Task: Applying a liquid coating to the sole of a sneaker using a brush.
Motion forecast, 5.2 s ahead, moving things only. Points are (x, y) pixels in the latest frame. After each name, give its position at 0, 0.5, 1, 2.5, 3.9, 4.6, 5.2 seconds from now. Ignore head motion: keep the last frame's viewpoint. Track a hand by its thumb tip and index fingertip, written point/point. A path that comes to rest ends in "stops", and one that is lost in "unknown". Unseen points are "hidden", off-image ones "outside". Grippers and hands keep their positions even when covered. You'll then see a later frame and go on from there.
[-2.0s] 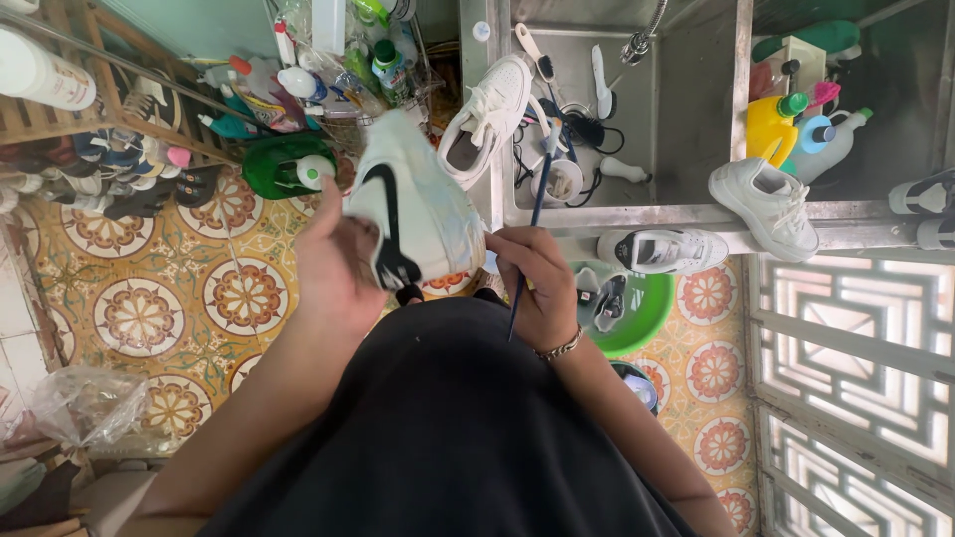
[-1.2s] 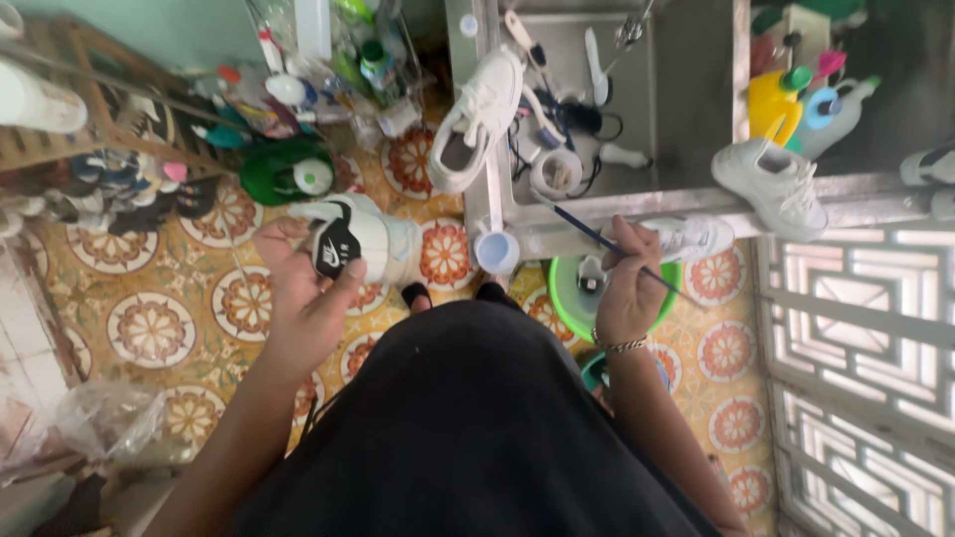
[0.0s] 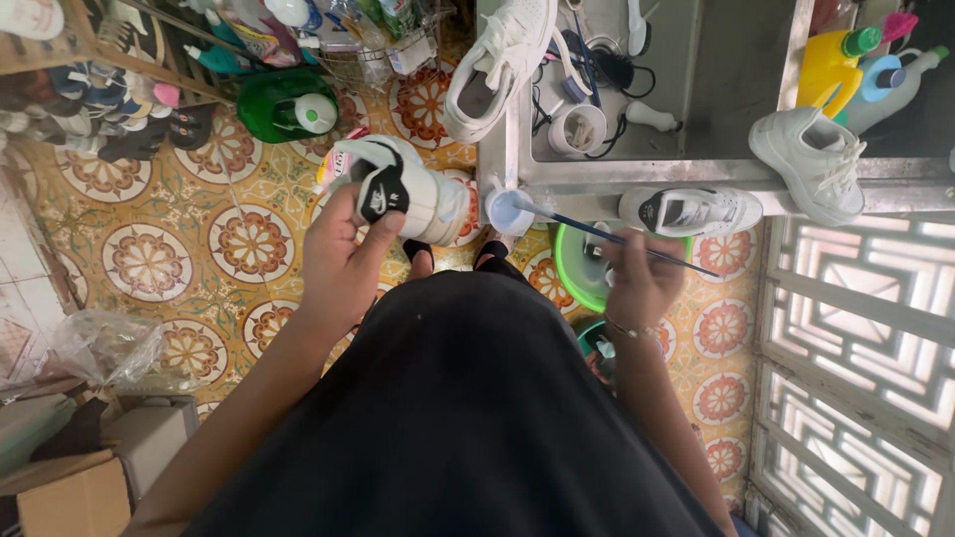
white sneaker with black swoosh: (400, 194) (445, 211) (449, 226) (451, 215) (455, 184) (491, 207) (498, 208)
long blue paintbrush: (612, 239) (635, 254) (630, 272) (630, 245) (640, 219) (672, 240) (654, 289)
left hand: (398, 214)/(393, 197) (415, 220)/(423, 198) (406, 235)/(421, 217) (398, 259)/(409, 224) (454, 183)/(440, 176) (501, 195)/(452, 217) (503, 185)/(440, 220)
right hand: (636, 237)/(646, 240) (680, 255)/(691, 249) (682, 267)/(691, 263) (676, 232)/(674, 243) (685, 216)/(681, 228) (717, 251)/(735, 254) (701, 288)/(728, 297)

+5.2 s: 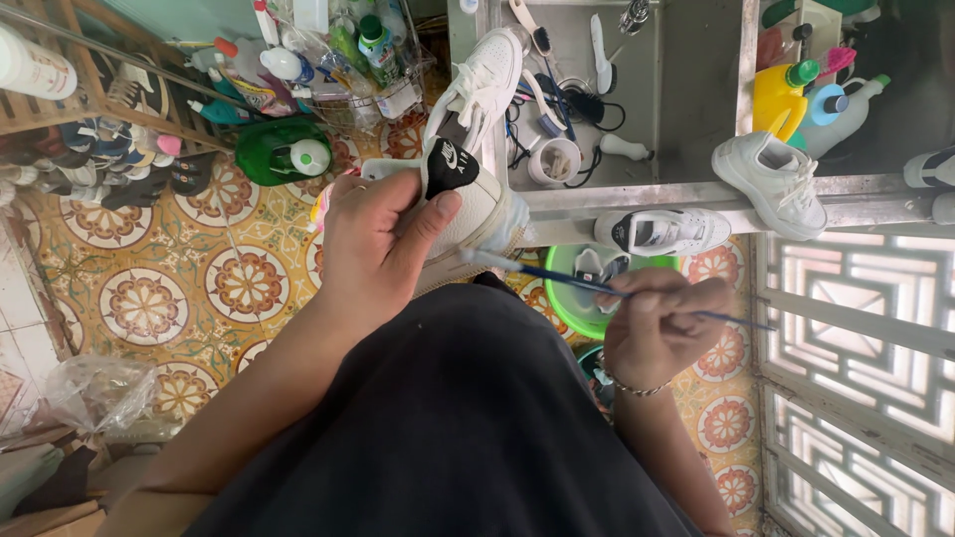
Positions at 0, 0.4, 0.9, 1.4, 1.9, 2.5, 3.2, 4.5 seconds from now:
white sneaker with black swoosh: (455, 216) (450, 217) (432, 214) (399, 175) (363, 177) (415, 225) (420, 232) (434, 237)
long blue paintbrush: (615, 292) (618, 302) (629, 277) (534, 250) (547, 237) (607, 223) (604, 275) (634, 276)
left hand: (458, 195)/(404, 230) (447, 188)/(406, 225) (431, 190)/(400, 213) (393, 230)/(380, 197) (365, 172)/(340, 130) (443, 141)/(438, 157) (455, 153)/(459, 154) (460, 170)/(459, 176)
right hand: (655, 288)/(682, 295) (657, 298)/(685, 303) (673, 280)/(692, 290) (521, 244)/(529, 245) (556, 227)/(565, 235) (649, 227)/(651, 233) (635, 269)/(657, 275) (669, 275)/(682, 282)

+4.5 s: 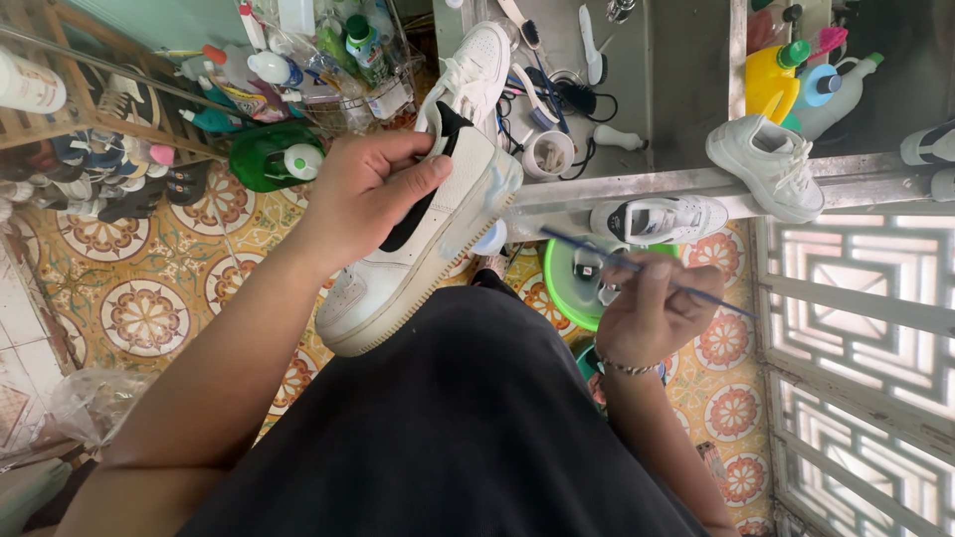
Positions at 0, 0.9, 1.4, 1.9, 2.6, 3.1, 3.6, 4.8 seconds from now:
white sneaker with black swoosh: (424, 234) (341, 209) (337, 214) (423, 201) (456, 218) (453, 222) (448, 223) (431, 215)
long blue paintbrush: (627, 265) (530, 239) (540, 232) (581, 238) (634, 261) (603, 282) (639, 250) (627, 257)
left hand: (446, 166)/(447, 172) (337, 143)/(348, 149) (326, 136)/(331, 155) (437, 108)/(436, 127) (492, 123)/(498, 137) (491, 129)/(495, 147) (486, 141)/(480, 164) (443, 128)/(454, 138)
right hand: (662, 263)/(675, 270) (524, 229)/(534, 236) (533, 221)/(543, 230) (625, 232)/(630, 238) (651, 260)/(670, 266) (634, 277)/(661, 280) (672, 259)/(685, 269) (671, 241)/(682, 251)

